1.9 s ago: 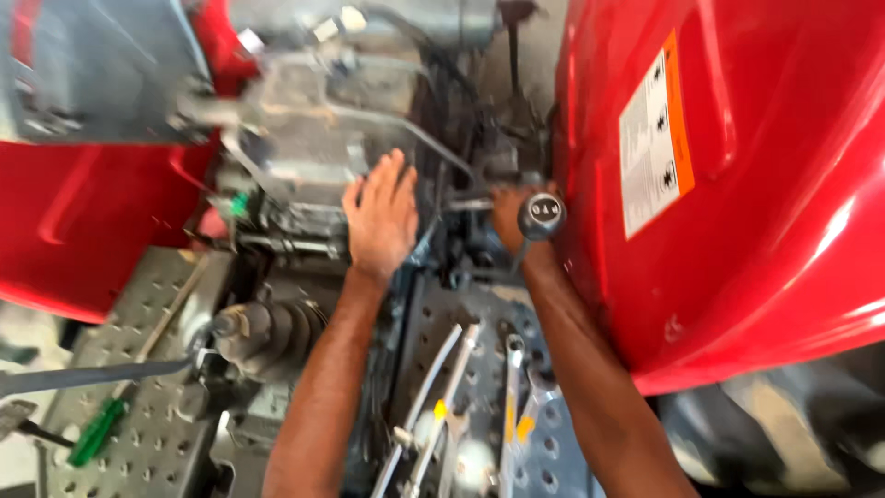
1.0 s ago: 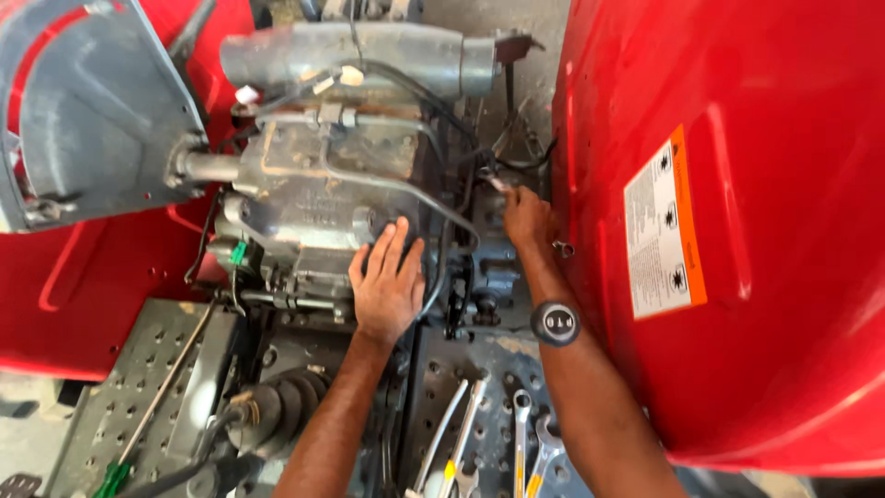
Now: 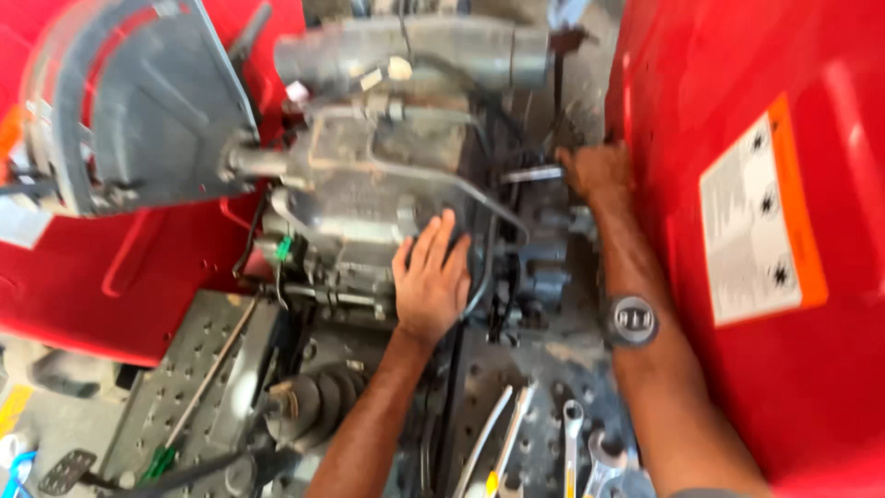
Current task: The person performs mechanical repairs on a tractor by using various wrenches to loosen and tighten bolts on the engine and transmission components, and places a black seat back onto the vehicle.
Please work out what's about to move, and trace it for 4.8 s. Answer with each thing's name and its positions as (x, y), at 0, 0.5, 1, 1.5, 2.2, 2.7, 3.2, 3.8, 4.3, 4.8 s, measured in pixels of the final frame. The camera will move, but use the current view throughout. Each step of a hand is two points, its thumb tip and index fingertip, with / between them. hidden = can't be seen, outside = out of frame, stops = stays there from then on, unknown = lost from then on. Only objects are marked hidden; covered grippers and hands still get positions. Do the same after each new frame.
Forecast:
silver combination wrench: (556, 172) (553, 175) (539, 174) (554, 186) (547, 170) (546, 187) (542, 177) (540, 170) (540, 219) (590, 286)
left hand: (464, 274)/(463, 241) (461, 260)/(461, 230) (455, 263)/(454, 228) (458, 274)/(458, 243) (460, 274)/(461, 247) (456, 277)/(454, 248) (456, 272)/(454, 244) (451, 275)/(450, 249) (452, 316)/(451, 284) (448, 303)/(445, 277)
right hand: (543, 157)/(563, 170) (563, 161)/(573, 182) (546, 180)/(557, 198) (523, 180)/(542, 185) (534, 152)/(559, 158) (539, 174)/(549, 183) (526, 174)/(548, 175) (523, 175)/(546, 167) (501, 216)/(521, 219) (578, 310)/(578, 315)

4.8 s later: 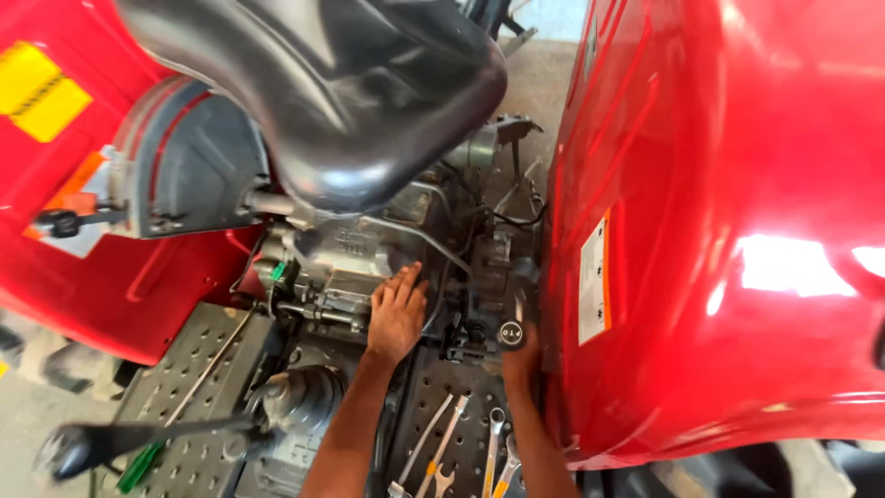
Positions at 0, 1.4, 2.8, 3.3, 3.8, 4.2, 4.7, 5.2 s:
silver combination wrench: (520, 310) hidden hidden hidden hidden outside stops
black tractor seat: (339, 69) (314, 76) (301, 83) (266, 56) (291, 76) (307, 122) (324, 164) (294, 117)
left hand: (423, 302)/(423, 284) (241, 139)/(283, 146) (218, 204)/(269, 163) (182, 212)/(245, 154) (202, 220)/(251, 171) (213, 211)/(262, 166) (215, 221)/(264, 176) (211, 230)/(255, 193)
right hand: (510, 325)/(510, 329) (495, 118)/(446, 130) (491, 154)/(428, 147) (504, 134)/(434, 133) (498, 139)/(431, 136) (490, 117)/(423, 141) (468, 99)/(419, 139) (485, 123)/(424, 148)

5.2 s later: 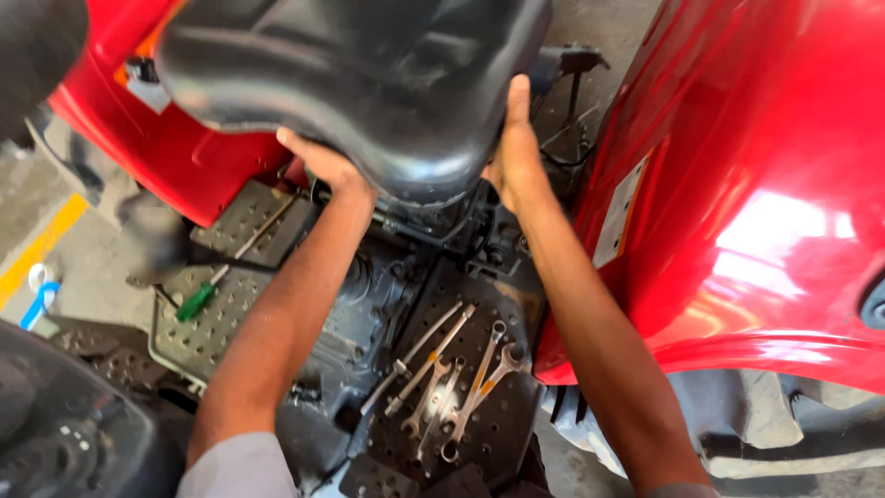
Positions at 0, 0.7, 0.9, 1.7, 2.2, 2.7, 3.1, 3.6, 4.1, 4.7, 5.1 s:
black tractor seat: (371, 58) (361, 61) (370, 121) (342, 188) stops
small metal bolt: hidden hidden hidden hidden hidden hidden outside (412, 464) (462, 479) (460, 449) (448, 453)
left hand: (281, 135)/(318, 108) (305, 136)/(337, 146) (343, 159)/(351, 161) (323, 387)/(284, 368) (318, 401)/(297, 387) (283, 438)/(281, 411) outside/(368, 484) (389, 450)/(410, 460) (453, 485)/(463, 467) (457, 476)/(461, 432) (451, 456)/(458, 454)
right hand: (524, 84)/(469, 95) (526, 93)/(475, 114) (510, 122)/(510, 115) (477, 410)/(463, 405) (462, 443)/(455, 441) (466, 430)/(457, 429) (404, 493)/(398, 488) (450, 472)/(447, 450) (475, 478)/(466, 455) (487, 453)/(467, 445) (498, 438)/(487, 430)

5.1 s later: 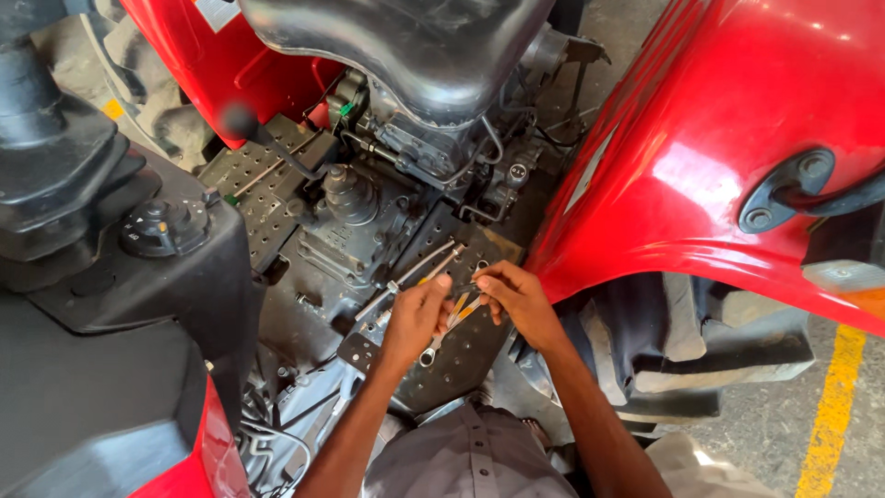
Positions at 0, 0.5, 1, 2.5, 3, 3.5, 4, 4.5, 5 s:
black tractor seat: (408, 30) (408, 30) (408, 30) (424, 40) (415, 46) (426, 27) outside stops
left hand: (448, 284)/(452, 293) (446, 289)/(454, 285) (443, 281)/(453, 291) (378, 86)/(414, 84) (363, 81)/(395, 63) (362, 101)/(393, 84) (501, 176)/(508, 179) (505, 190)/(509, 189) (496, 203)/(497, 200)
right hand: (484, 279)/(476, 280) (478, 286)/(474, 286) (480, 284)/(476, 286) (462, 152)/(464, 147) (460, 137)/(459, 129) (421, 164)/(421, 157) (484, 169)/(488, 160) (487, 170)/(488, 161) unknown

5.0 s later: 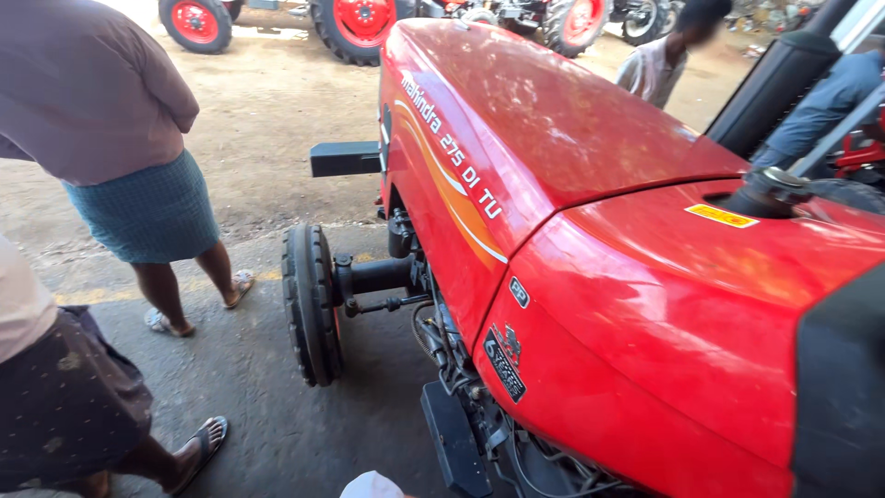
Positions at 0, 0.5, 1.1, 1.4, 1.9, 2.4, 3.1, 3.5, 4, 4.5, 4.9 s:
black tractor seat: (715, 132) (715, 132) (715, 132) (715, 132) (715, 132) (715, 132) (715, 132) (715, 132) (715, 132) (640, 336) (634, 326)
left hand: outside (592, 446)/(602, 445) (620, 315)/(627, 324) (681, 356)/(683, 362) (696, 397)/(700, 406) (690, 380)/(701, 387) (693, 378)/(709, 373) (714, 396)/(732, 389) (700, 384)/(716, 387) (717, 392)/(732, 391) (702, 380)/(715, 373)

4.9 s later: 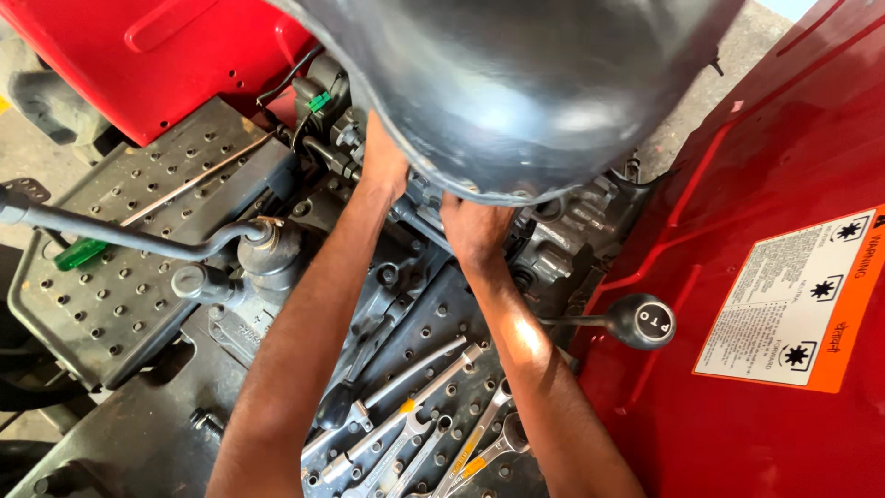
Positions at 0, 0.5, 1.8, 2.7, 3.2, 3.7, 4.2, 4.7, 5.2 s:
black tractor seat: (519, 66) (529, 67) (546, 116) stops
left hand: (418, 111)/(414, 92) (425, 109)/(433, 101) (428, 105)/(434, 96) (428, 105)/(437, 89) (426, 102)/(436, 86) (426, 88)/(441, 95) (424, 108)/(437, 84) (439, 100)/(441, 80) (427, 118)/(437, 104)
right hand: (451, 181)/(468, 163) (451, 177)/(476, 155) (458, 173)/(478, 151) (460, 166)/(486, 146) (460, 164)/(485, 145) (460, 161)/(486, 138) (462, 160)/(486, 141) (465, 163)/(490, 142) (467, 169)/(486, 149)

